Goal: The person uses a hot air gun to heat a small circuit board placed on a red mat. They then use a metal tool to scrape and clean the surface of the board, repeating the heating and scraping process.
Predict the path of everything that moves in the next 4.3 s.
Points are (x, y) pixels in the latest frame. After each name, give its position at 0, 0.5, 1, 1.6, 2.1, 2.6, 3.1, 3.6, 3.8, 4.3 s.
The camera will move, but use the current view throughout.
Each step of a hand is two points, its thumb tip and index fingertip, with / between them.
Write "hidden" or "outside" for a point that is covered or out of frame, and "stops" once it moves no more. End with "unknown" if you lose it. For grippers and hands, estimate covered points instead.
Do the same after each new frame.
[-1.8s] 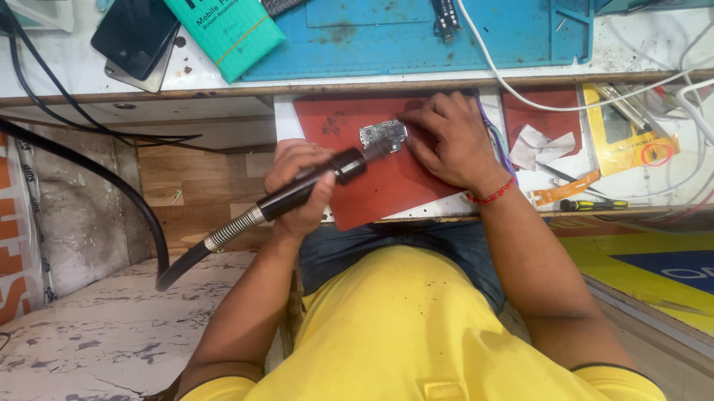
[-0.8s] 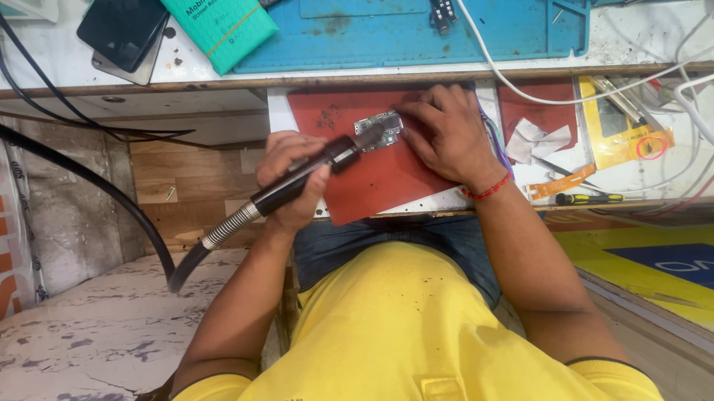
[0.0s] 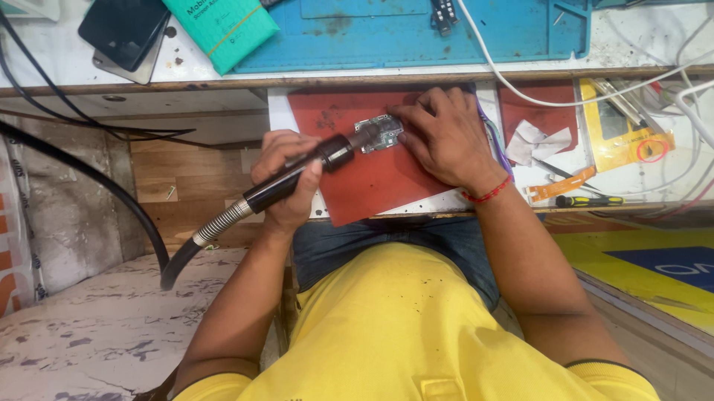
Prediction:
black hot air gun: (296, 176) (300, 185) (301, 181) (305, 184) (306, 188) (297, 175) (293, 176) (296, 197) (298, 190) (302, 196)
left hand: (321, 163)/(318, 151) (330, 176)/(326, 160) (326, 172)/(320, 156) (333, 177)/(328, 160) (333, 181)/(329, 163) (318, 160)/(313, 147) (317, 160)/(311, 149) (322, 191)/(317, 172) (319, 182)/(311, 164) (329, 190)/(323, 173)

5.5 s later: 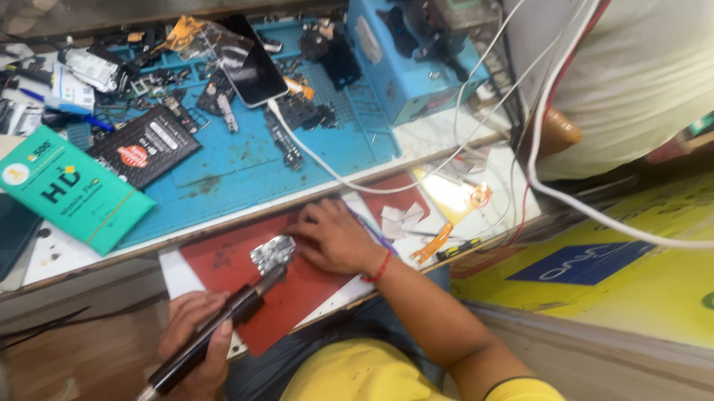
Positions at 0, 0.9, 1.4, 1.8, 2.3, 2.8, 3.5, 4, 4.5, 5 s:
black hot air gun: (210, 339) (195, 338) (202, 343) (189, 340) (194, 341) (198, 339) outside outside outside outside
small circuit board: (272, 254) (276, 244) (274, 242) (274, 242) (275, 240) (272, 245) (274, 239) (274, 239) (268, 241) (277, 241)
purple toothbrush: (369, 226) (369, 226) (369, 226) (369, 226) (369, 226) (369, 226) (369, 226) (369, 226) (364, 220) (335, 241)
left hand: (228, 321)/(221, 301) (235, 308)/(222, 292) (235, 309)/(223, 298) (232, 308)/(219, 295) (234, 308)/(219, 292) (239, 308)/(223, 291) outside outside (268, 261)/(248, 234) (286, 257)/(264, 235)
right hand: (300, 252)/(286, 232) (300, 243)/(286, 228) (297, 242)/(284, 223) (297, 242)/(284, 224) (298, 240)/(284, 223) (290, 252)/(277, 222) (315, 267)/(320, 235) (339, 264)/(341, 247) (362, 221)/(368, 204) (353, 246)/(343, 235)

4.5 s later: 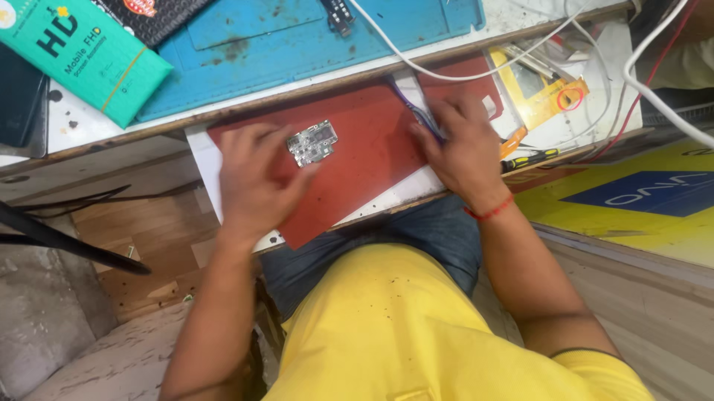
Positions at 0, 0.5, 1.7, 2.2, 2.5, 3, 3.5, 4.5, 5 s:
small circuit board: (312, 143) (322, 143) stops
purple toothbrush: (425, 123) (388, 146) (342, 158) (349, 143) (347, 165) (351, 173) (345, 170) (360, 144) (354, 139)
left hand: (312, 164)/(289, 132) (331, 161)/(308, 135) (326, 171)/(292, 148) (327, 174)/(294, 148) (327, 179)/(299, 151) (325, 173)/(300, 143) (325, 179)/(298, 154) stops
right hand: (421, 125)/(430, 103) (408, 154)/(397, 140) (382, 172)/(345, 142) (383, 178)/(348, 146) (384, 190)/(348, 155) (387, 187)/(344, 154) (381, 193)/(344, 161) (383, 168)/(357, 138) (389, 178)/(351, 148)

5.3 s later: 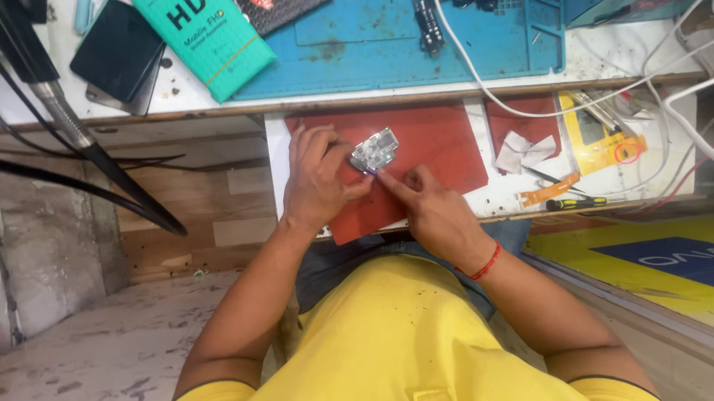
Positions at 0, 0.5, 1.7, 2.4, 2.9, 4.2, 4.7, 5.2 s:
purple toothbrush: (386, 180) (398, 171) (378, 157) (405, 158) (390, 145) (392, 178) (400, 166) (402, 159)
left hand: (365, 181)/(350, 154) (359, 182)/(345, 156) (363, 180)/(340, 140) (365, 182)/(344, 152) stops
right hand: (418, 199)/(382, 167) (416, 194)/(390, 159) (418, 196)/(383, 161) (423, 190)/(395, 155) (423, 189)/(391, 152) (422, 192)/(389, 162) (418, 188)/(393, 153) (424, 194)/(396, 155)

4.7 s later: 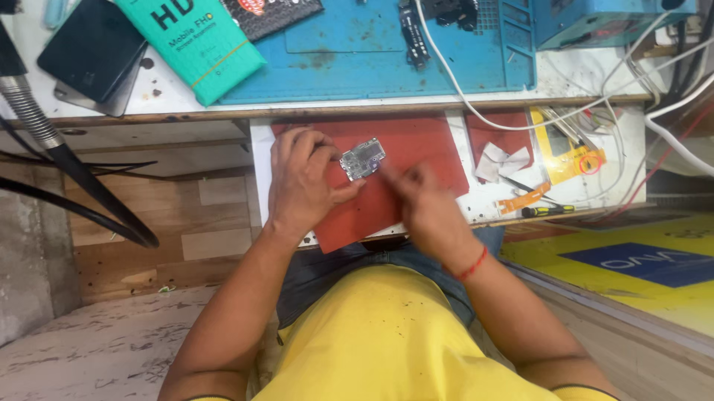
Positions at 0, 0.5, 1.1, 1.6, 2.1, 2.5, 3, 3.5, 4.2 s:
purple toothbrush: (388, 170) (390, 164) (375, 183) (386, 171) (391, 156) (392, 179) (386, 169) (378, 181) (393, 155)

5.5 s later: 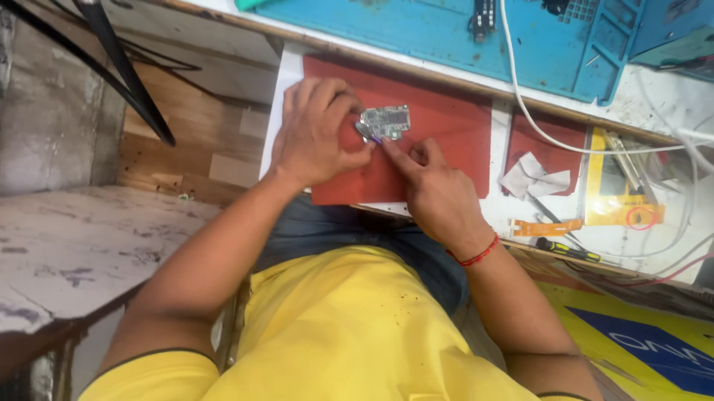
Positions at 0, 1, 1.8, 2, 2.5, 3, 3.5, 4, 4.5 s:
small circuit board: (384, 123) (385, 132) (394, 117) (394, 121) (394, 121) stops
purple toothbrush: (389, 148) (413, 136) (431, 123) (433, 124) (423, 133) (396, 152) (396, 151) (398, 158) (410, 159)
left hand: (365, 151)/(355, 114) (368, 152)/(358, 121) (377, 142)/(375, 100) (378, 144)/(373, 102) (378, 144)/(375, 103) (372, 146)/(373, 108) (378, 142)/(368, 109) (378, 148)/(374, 112) (382, 143)/(372, 105)
right hand: (423, 173)/(394, 140) (433, 172)/(409, 133) (436, 148)/(434, 110) (439, 150)/(438, 114) (425, 169)/(426, 119) (419, 178)/(407, 126) (424, 176)/(404, 132) (429, 181)/(407, 136) (434, 179)/(419, 133)

